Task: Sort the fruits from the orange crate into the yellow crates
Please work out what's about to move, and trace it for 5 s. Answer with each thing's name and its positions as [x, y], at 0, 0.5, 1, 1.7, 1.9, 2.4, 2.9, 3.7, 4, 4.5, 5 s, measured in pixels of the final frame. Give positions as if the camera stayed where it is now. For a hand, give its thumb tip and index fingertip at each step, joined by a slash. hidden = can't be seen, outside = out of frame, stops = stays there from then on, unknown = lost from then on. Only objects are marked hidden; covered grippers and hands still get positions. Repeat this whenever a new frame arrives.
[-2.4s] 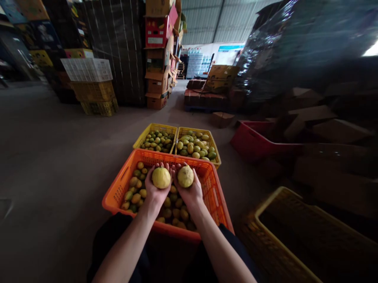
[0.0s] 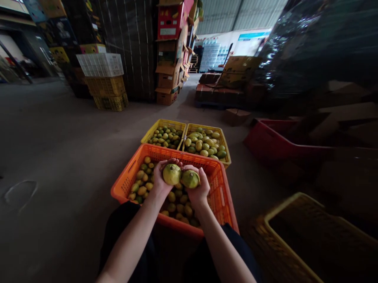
bumpy yellow-green lemon: [190, 179] [184, 171] [187, 170] [174, 161] [172, 163] [171, 169] [170, 169] [169, 161] [166, 164] [175, 169] [173, 169]
large yellow lemon: [172, 174] [168, 170] [168, 171] [170, 177] [182, 173] [200, 176] [198, 174] [194, 170] [199, 173] stops
left hand: [167, 162]/[170, 160] [161, 165]/[166, 162] [163, 165]/[167, 160] [168, 160]/[172, 157] [167, 160]/[172, 158] [167, 159]/[174, 160] [169, 159]/[175, 157] [164, 157]/[174, 156] [163, 156]/[168, 149] [170, 161]/[174, 153] [169, 162]/[173, 155]
right hand: [201, 168]/[187, 171] [188, 163]/[185, 164] [191, 164]/[189, 162] [162, 187]/[171, 165] [175, 177]/[183, 162] [207, 164]/[199, 163] [202, 163]/[197, 163] [199, 165]/[192, 165] [206, 165]/[199, 162] [205, 164]/[197, 163] [203, 167]/[198, 163]

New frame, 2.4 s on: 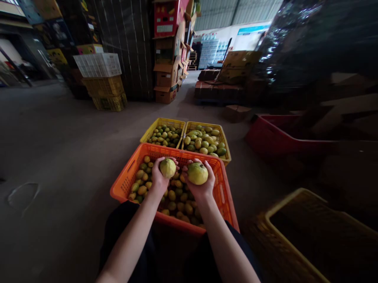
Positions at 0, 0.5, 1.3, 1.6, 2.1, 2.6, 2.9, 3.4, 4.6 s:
bumpy yellow-green lemon: [168, 167] [168, 167] [166, 160] [164, 163] [173, 167] [170, 168] [169, 171] [165, 173] [160, 169]
large yellow lemon: [197, 174] [195, 173] [192, 168] [196, 171] [194, 173] [195, 173] [194, 173] [189, 176] [185, 178]
left hand: [164, 158]/[170, 158] [166, 158]/[172, 156] [162, 156]/[172, 154] [160, 155]/[165, 148] [167, 160]/[172, 152] [167, 160]/[170, 154] [166, 162]/[168, 159] [162, 164]/[163, 160] [155, 161]/[157, 163]
right hand: [204, 162]/[196, 161] [200, 161]/[194, 161] [197, 163]/[190, 163] [203, 163]/[196, 160] [203, 161]/[195, 161] [201, 165]/[196, 161] [199, 164]/[195, 161] [194, 169]/[192, 163] [189, 172]/[184, 172]

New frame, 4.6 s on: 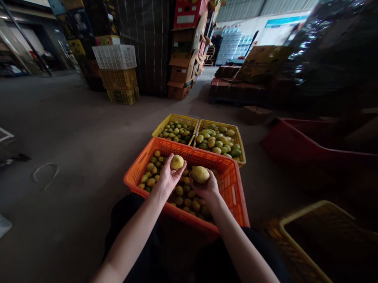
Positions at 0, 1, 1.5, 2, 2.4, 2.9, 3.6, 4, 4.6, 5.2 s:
bumpy yellow-green lemon: [177, 163] [205, 164] [211, 165] [203, 162] [200, 161] [190, 164] [183, 178] [176, 171] [196, 166] [211, 165]
large yellow lemon: [200, 175] [236, 177] [240, 174] [231, 173] [225, 172] [220, 173] [223, 179] [203, 182] [213, 173] [230, 172]
left hand: [172, 155]/[174, 156] [200, 156]/[205, 149] [206, 158]/[211, 152] [198, 156]/[203, 147] [195, 155]/[200, 146] [188, 156]/[192, 150] [184, 170]/[187, 169] [174, 165]/[178, 160] [187, 160]/[194, 152] [202, 157]/[210, 150]
right hand: [204, 170]/[200, 169] [246, 170]/[242, 163] [252, 173]/[245, 163] [242, 171]/[235, 162] [235, 170]/[230, 163] [228, 170]/[222, 163] [229, 175]/[226, 171] [208, 175]/[204, 171] [220, 168]/[218, 161] [239, 168]/[237, 162]

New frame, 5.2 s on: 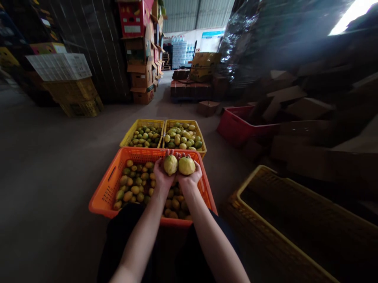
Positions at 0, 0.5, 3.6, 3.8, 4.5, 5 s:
bumpy yellow-green lemon: [170, 164] [169, 164] hidden hidden [164, 110] [164, 110]
left hand: [162, 158]/[167, 150] [161, 158]/[165, 149] [142, 161]/[146, 157] [142, 165]/[146, 163] unknown
right hand: [192, 160]/[190, 155] [192, 160]/[189, 155] [183, 163]/[180, 162] [182, 166]/[178, 167] [178, 189]/[177, 184] [179, 184]/[179, 181]

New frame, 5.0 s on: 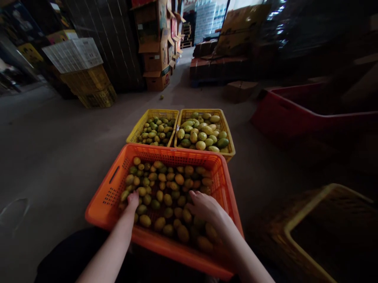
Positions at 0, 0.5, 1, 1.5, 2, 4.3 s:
right hand: [190, 202]/[190, 196] [187, 205]/[188, 196] [190, 207]/[187, 192] [194, 231]/[187, 220] [194, 227]/[190, 218] [175, 187]/[169, 179]

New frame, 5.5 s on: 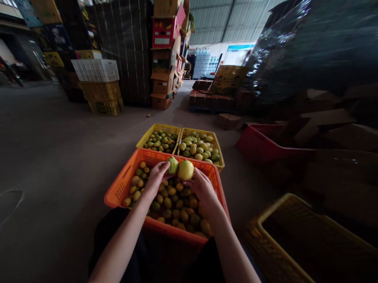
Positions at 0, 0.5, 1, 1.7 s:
right hand: [194, 169]/[188, 168] [191, 171]/[187, 171] [191, 172]/[187, 168] [186, 171]/[181, 171]

